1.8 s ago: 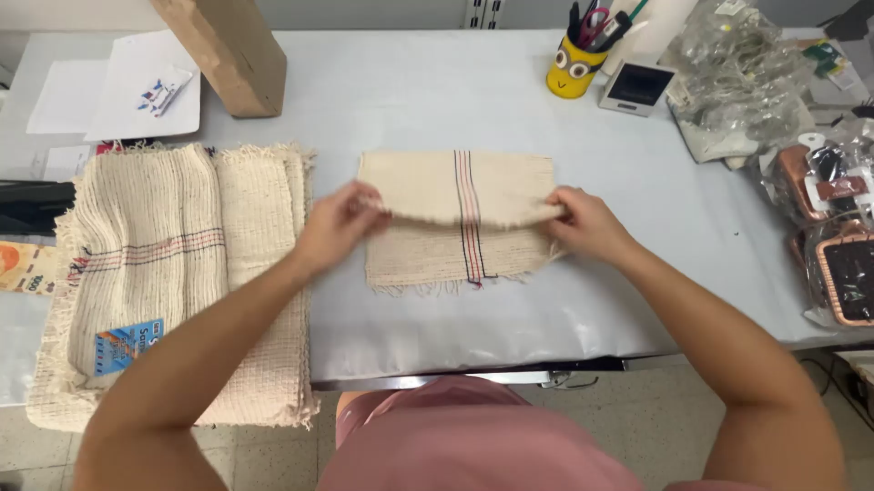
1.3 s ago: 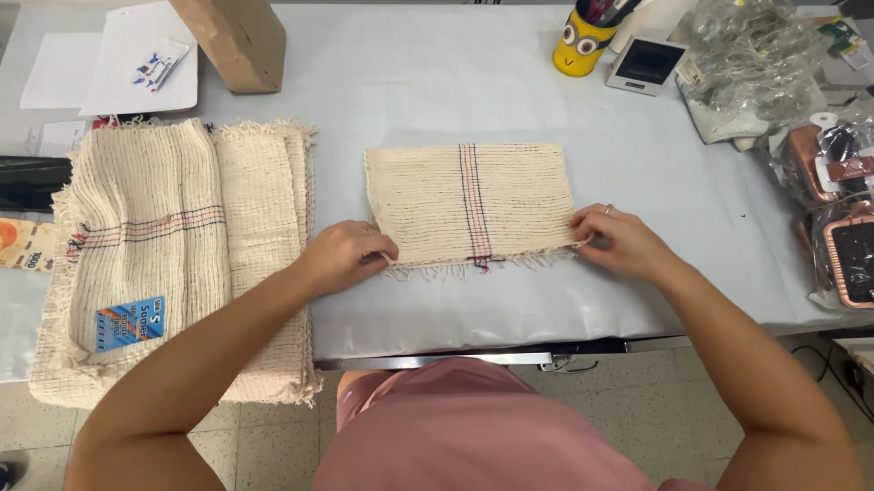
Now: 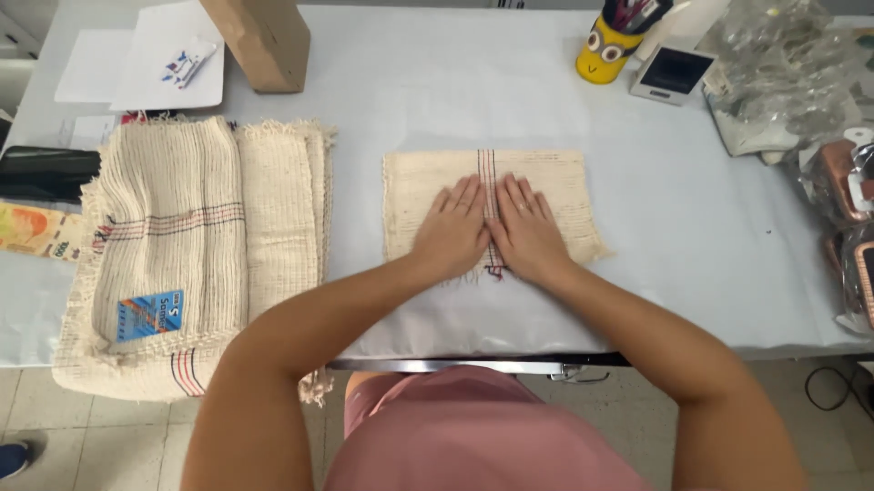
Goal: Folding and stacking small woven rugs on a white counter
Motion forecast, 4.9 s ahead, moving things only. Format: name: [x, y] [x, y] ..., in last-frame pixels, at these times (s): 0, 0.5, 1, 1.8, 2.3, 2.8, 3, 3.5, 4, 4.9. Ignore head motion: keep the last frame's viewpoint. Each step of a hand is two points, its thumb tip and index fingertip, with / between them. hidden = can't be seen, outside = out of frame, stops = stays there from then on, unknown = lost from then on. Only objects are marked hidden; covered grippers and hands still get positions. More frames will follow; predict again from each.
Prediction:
cream striped woven rug with blue label: [488, 211] [488, 211] [488, 211] [488, 211] [487, 211] [434, 179] [426, 176] [454, 205] [458, 215] [465, 225]
left hand: [489, 232]/[484, 188] [457, 229]/[424, 184] [456, 191]/[423, 148] [421, 275]/[431, 232] [390, 210]/[381, 211] [345, 125]/[345, 111] [371, 108]/[378, 108] [467, 269]/[468, 264] [448, 277]/[443, 262] [435, 236]/[440, 234]
right hand: [489, 222]/[497, 185] [548, 224]/[567, 190] [514, 188]/[542, 151] [541, 253]/[544, 208] [470, 311]/[453, 278] [443, 144]/[435, 121] [435, 113]/[452, 54] [520, 183]/[498, 173] [519, 205]/[520, 179] [513, 197]/[521, 191]

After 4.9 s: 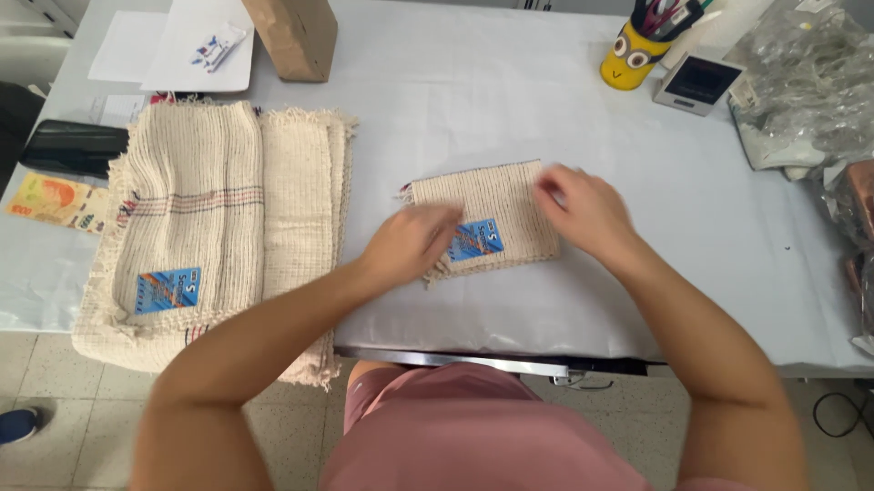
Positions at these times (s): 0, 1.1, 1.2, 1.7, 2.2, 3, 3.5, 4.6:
cream striped woven rug with blue label: [483, 218] [487, 217] [485, 217] [487, 200] [492, 201] [492, 201] [494, 203] [730, 232]
left hand: [452, 227]/[458, 226] [437, 196]/[432, 170] [449, 199]/[435, 174] [444, 207]/[415, 206] [486, 190]/[465, 136] [473, 269]/[460, 201] [458, 213]/[451, 220] [310, 264]/[270, 259]
right hand: [533, 194]/[541, 188] [545, 177]/[566, 148] [530, 177]/[549, 146] [490, 149]/[488, 132] [507, 273]/[504, 226] [498, 213]/[507, 154] [547, 212]/[547, 214] [742, 193]/[747, 181]

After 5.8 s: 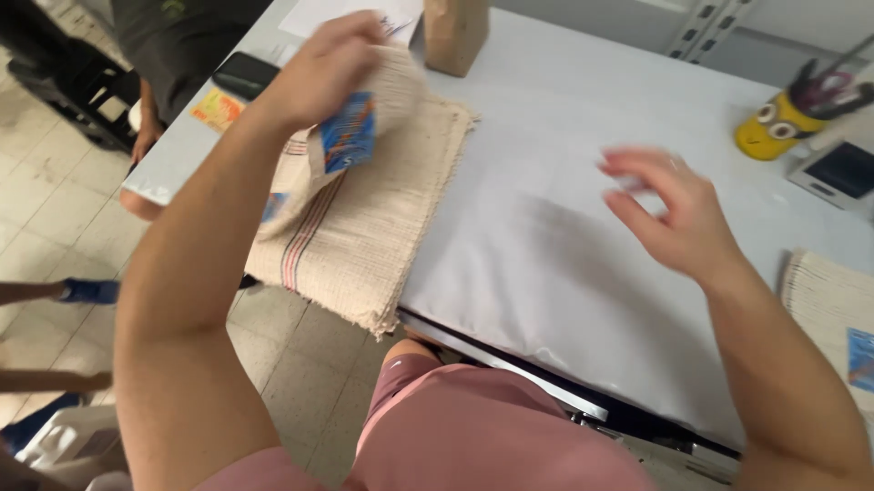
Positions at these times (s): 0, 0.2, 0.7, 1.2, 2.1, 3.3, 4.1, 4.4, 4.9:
cream striped woven rug with blue label: [348, 130] [466, 118] [666, 239] [581, 178] [552, 223] [573, 212] [570, 216] [569, 219] [569, 225]
cream striped woven rug: [284, 191] [324, 224] hidden hidden hidden [606, 297] stops
left hand: [370, 54]/[371, 65] [572, 48]/[567, 48] unknown
right hand: [613, 196]/[607, 168] [615, 87]/outside [867, 296]/[776, 230] [739, 101]/[765, 59] [579, 160]/[583, 156] [664, 283]/[664, 267] [640, 210]/[646, 201] [650, 235]/[655, 241] [671, 263]/[676, 280]

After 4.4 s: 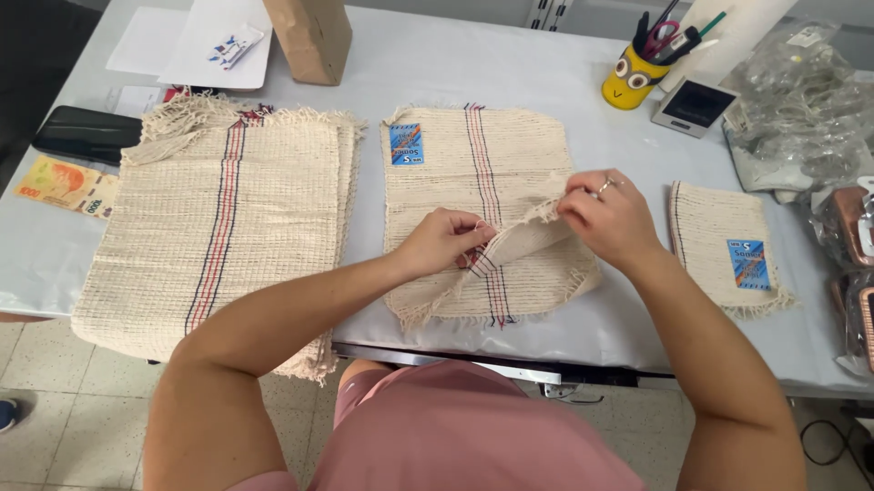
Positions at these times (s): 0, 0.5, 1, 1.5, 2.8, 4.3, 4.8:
cream striped woven rug with blue label: [485, 205] [488, 211] [487, 207] [484, 203] [363, 128] [556, 62] [505, 218]
cream striped woven rug: [533, 282] [533, 282] [533, 282] [533, 282] [400, 200] [174, 162] [174, 162]
left hand: [492, 235]/[492, 240] [507, 249]/[509, 252] [549, 253]/[551, 244] [510, 205]/[517, 198] [349, 60]/[344, 61] unknown
right hand: [560, 204]/[566, 208] [584, 225]/[593, 240] [572, 244]/[572, 254] [585, 243]/[573, 240] [422, 157]/[431, 150] [772, 44]/[761, 55] [638, 308]/[622, 298]

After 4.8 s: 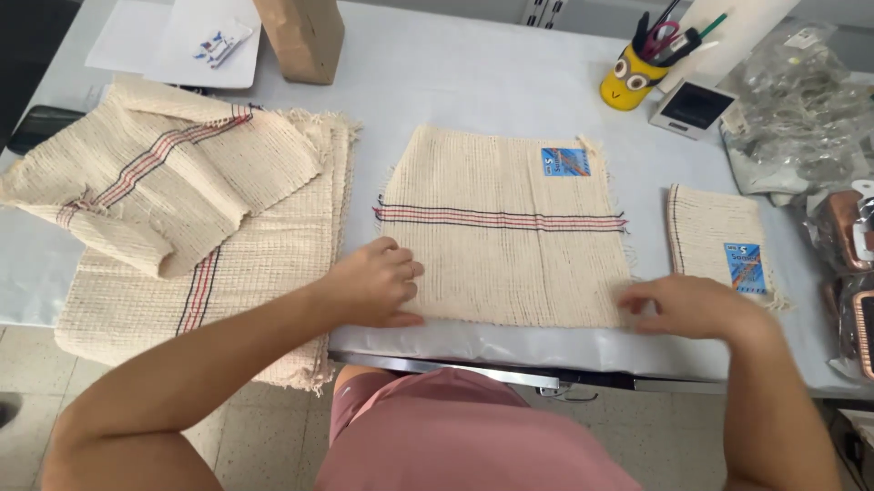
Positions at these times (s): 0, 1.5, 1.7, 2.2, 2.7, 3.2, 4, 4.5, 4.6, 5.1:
cream striped woven rug with blue label: [505, 225] [493, 217] [492, 217] [492, 217] [497, 224] [505, 226] [505, 226] [510, 230] [520, 230] [593, 203]
left hand: [422, 292]/[398, 287] [431, 132]/[423, 125] [404, 125]/[400, 116] [373, 121]/[395, 99] [468, 176]/[440, 137] [474, 262]/[483, 209] [388, 324]/[421, 291] [422, 287]/[424, 277] [474, 274]/[477, 265] [428, 199]/[424, 193]
right hand: [638, 315]/[621, 304] [597, 132]/[599, 134] [599, 129]/[595, 130] [609, 132]/[606, 126] [567, 143]/[564, 136] [532, 191]/[561, 160] [571, 280]/[595, 235] [559, 344]/[557, 301] [507, 322]/[513, 264] [736, 150]/[736, 186]

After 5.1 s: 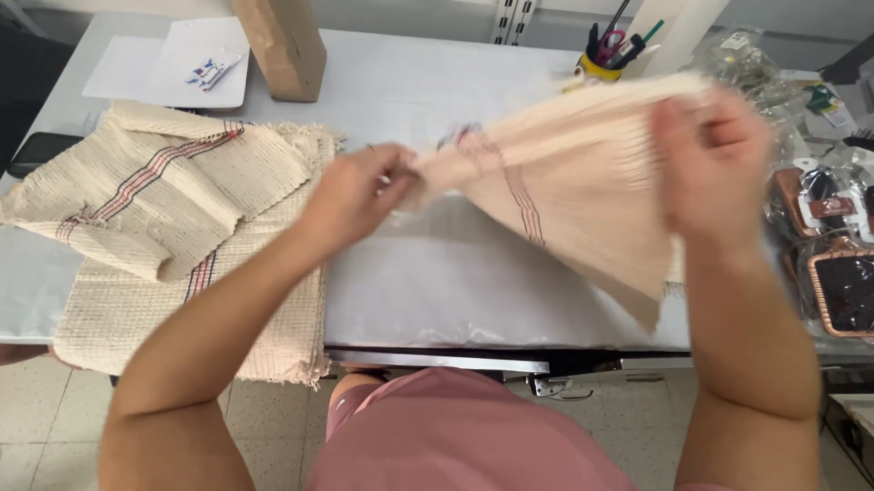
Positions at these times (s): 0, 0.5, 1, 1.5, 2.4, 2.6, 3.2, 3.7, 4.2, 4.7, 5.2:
cream striped woven rug with blue label: [560, 177] [500, 166] [480, 168] [481, 172] [478, 176] [478, 174] [479, 177] [479, 178] [480, 179] [477, 249] [481, 257]
right hand: [661, 101]/[666, 131] [621, 39]/[631, 36] [569, 199]/[567, 193] [440, 201]/[438, 184] [404, 202]/[404, 196] [413, 207]/[411, 198] [549, 234]/[542, 225] [568, 227]/[563, 223] [563, 243]/[569, 241] [571, 302]/[581, 300] [470, 251]/[489, 216]

